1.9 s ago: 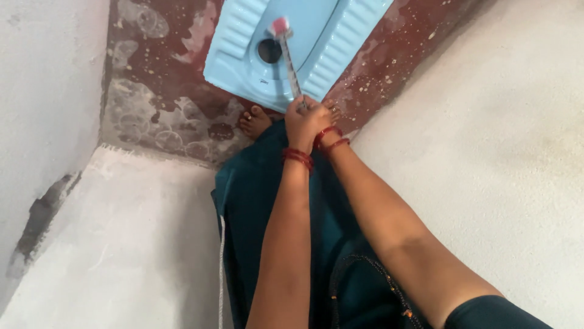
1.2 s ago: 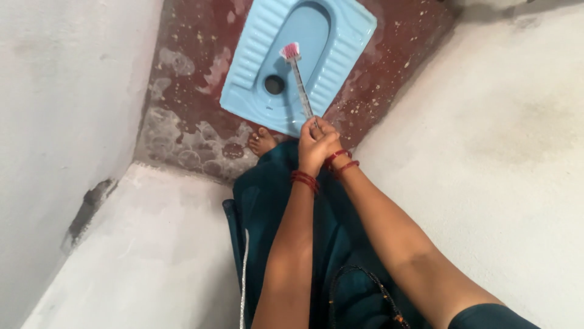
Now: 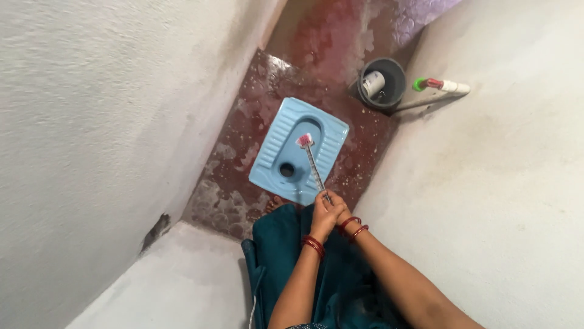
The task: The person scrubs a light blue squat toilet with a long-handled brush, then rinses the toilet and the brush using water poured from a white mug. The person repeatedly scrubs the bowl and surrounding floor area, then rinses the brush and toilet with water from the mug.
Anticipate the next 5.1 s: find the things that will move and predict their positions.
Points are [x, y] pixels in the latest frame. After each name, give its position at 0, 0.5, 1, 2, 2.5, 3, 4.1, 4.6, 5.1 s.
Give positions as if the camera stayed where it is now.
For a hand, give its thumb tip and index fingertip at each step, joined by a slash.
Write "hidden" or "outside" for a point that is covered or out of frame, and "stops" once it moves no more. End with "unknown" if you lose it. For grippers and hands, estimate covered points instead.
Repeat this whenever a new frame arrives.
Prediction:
long-handled toilet brush with pink and white bristles: [314, 166] [313, 166] [317, 163] [328, 165] [326, 168] [326, 165] [333, 169] [325, 171] [329, 175]
left hand: [343, 205]/[326, 190] [342, 209]/[325, 192] [345, 207]/[328, 189] [354, 218]/[336, 198] [353, 217]/[332, 196] [354, 216]/[332, 195] [361, 217]/[344, 200] [361, 217]/[341, 203] [362, 225]/[343, 208]
right hand: [322, 199]/[321, 192] [320, 199]/[318, 194] [319, 197]/[318, 192] [329, 207]/[333, 191] [327, 208]/[329, 194] [329, 207]/[331, 194] [339, 210]/[340, 198] [336, 212]/[334, 204] [336, 214]/[335, 204]

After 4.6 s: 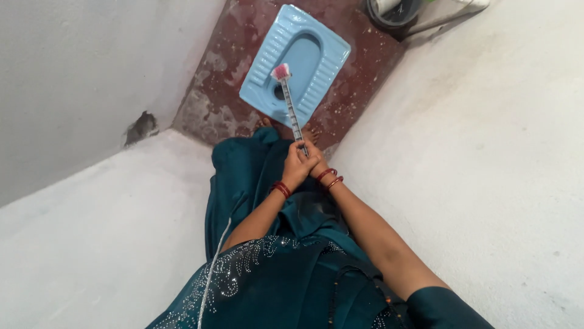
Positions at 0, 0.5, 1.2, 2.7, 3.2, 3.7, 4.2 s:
long-handled toilet brush with pink and white bristles: [291, 108] [292, 112] [297, 112] [300, 123] [297, 119] [291, 116] [290, 111]
left hand: [317, 159]/[301, 143] [314, 166]/[301, 148] [310, 164]/[300, 147] [316, 169]/[305, 152] [313, 167]/[302, 149] [309, 159]/[298, 144] [305, 152]/[297, 140]

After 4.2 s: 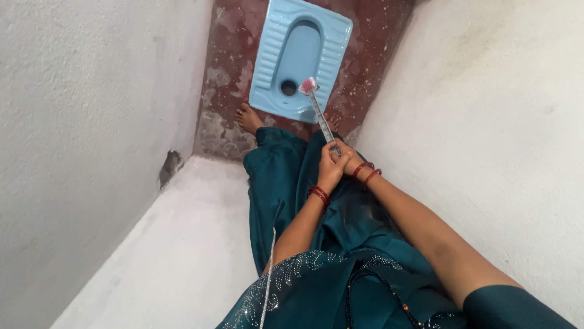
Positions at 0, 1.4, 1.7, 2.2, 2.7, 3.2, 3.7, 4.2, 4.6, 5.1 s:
long-handled toilet brush with pink and white bristles: [319, 115] [305, 70] [300, 57] [293, 66] [305, 37] [310, 52] [302, 64] [323, 31] [319, 34] [290, 27]
left hand: [349, 154]/[334, 143] [329, 99]/[315, 94] [323, 87]/[303, 83] [312, 83]/[297, 85] [315, 66]/[303, 65] [333, 71]/[322, 69] [321, 77]/[311, 80] [330, 60]/[322, 47] [339, 71]/[325, 58] [316, 71]/[305, 66]
right hand: [329, 152]/[330, 143] [313, 104]/[313, 98] [308, 93]/[308, 86] [300, 96]/[305, 91] [308, 65]/[304, 69] [318, 75]/[318, 74] [309, 84]/[309, 83] [323, 54]/[318, 53] [326, 59]/[320, 62] [309, 75]/[308, 57]

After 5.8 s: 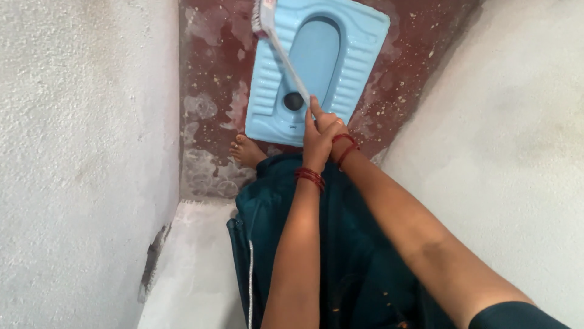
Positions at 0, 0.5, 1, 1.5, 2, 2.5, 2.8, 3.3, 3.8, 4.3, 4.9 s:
long-handled toilet brush with pink and white bristles: [286, 58] [304, 62] [294, 61] [296, 57] [295, 52] [292, 47] [359, 79] [354, 73] [350, 72] [365, 70] [355, 70]
left hand: [338, 123]/[312, 108] [342, 125]/[325, 111] [338, 118]/[324, 103] [342, 115]/[327, 101] [343, 111]/[329, 95] [336, 107]/[322, 91] [364, 139]/[352, 123] [365, 140]/[351, 124] [365, 134]/[358, 124] [378, 133]/[368, 124] [374, 130]/[362, 119]
right hand: [316, 122]/[324, 98] [320, 137]/[323, 103] unknown

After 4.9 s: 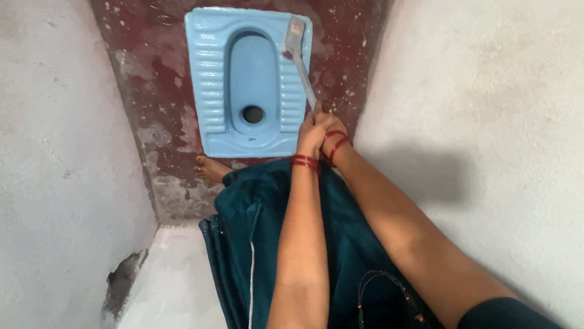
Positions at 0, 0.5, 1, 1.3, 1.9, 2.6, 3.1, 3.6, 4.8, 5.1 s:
long-handled toilet brush with pink and white bristles: [300, 66] [294, 80] [301, 76] [300, 73] [263, 93] [294, 62] [269, 62] [292, 74] [274, 64] [273, 68]
left hand: [332, 121]/[322, 112] [328, 135]/[318, 126] [329, 128]/[320, 117] [329, 127]/[326, 123] [313, 119]/[310, 114] [314, 122]/[310, 114] [298, 121]/[294, 119] [312, 136]/[304, 135] [287, 116]/[291, 115] [274, 115]/[288, 109]
right hand: [316, 118]/[318, 116] [312, 140]/[314, 121] [314, 138]/[319, 119] [315, 139]/[319, 120] [297, 129]/[297, 110] [297, 132]/[305, 104] [278, 132]/[285, 99] [294, 136]/[302, 111] [289, 112]/[294, 108] [281, 116]/[294, 93]

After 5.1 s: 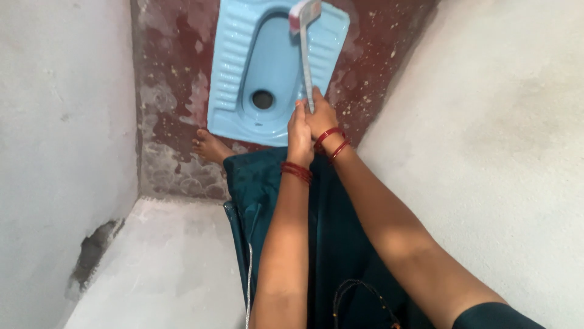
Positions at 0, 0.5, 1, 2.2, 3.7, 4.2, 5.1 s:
long-handled toilet brush with pink and white bristles: [305, 55] [308, 60] [298, 38] [257, 31] [271, 67] outside outside
left hand: [297, 103]/[309, 100] [313, 112]/[317, 104] [313, 103]/[315, 92] [277, 99]/[279, 88] [290, 98]/[287, 92] [345, 27]/[340, 23] outside
right hand: [302, 105]/[317, 86] [313, 113]/[323, 92] [311, 104]/[321, 79] [274, 102]/[280, 76] [293, 109]/[287, 100] [360, 37]/[344, 28] outside

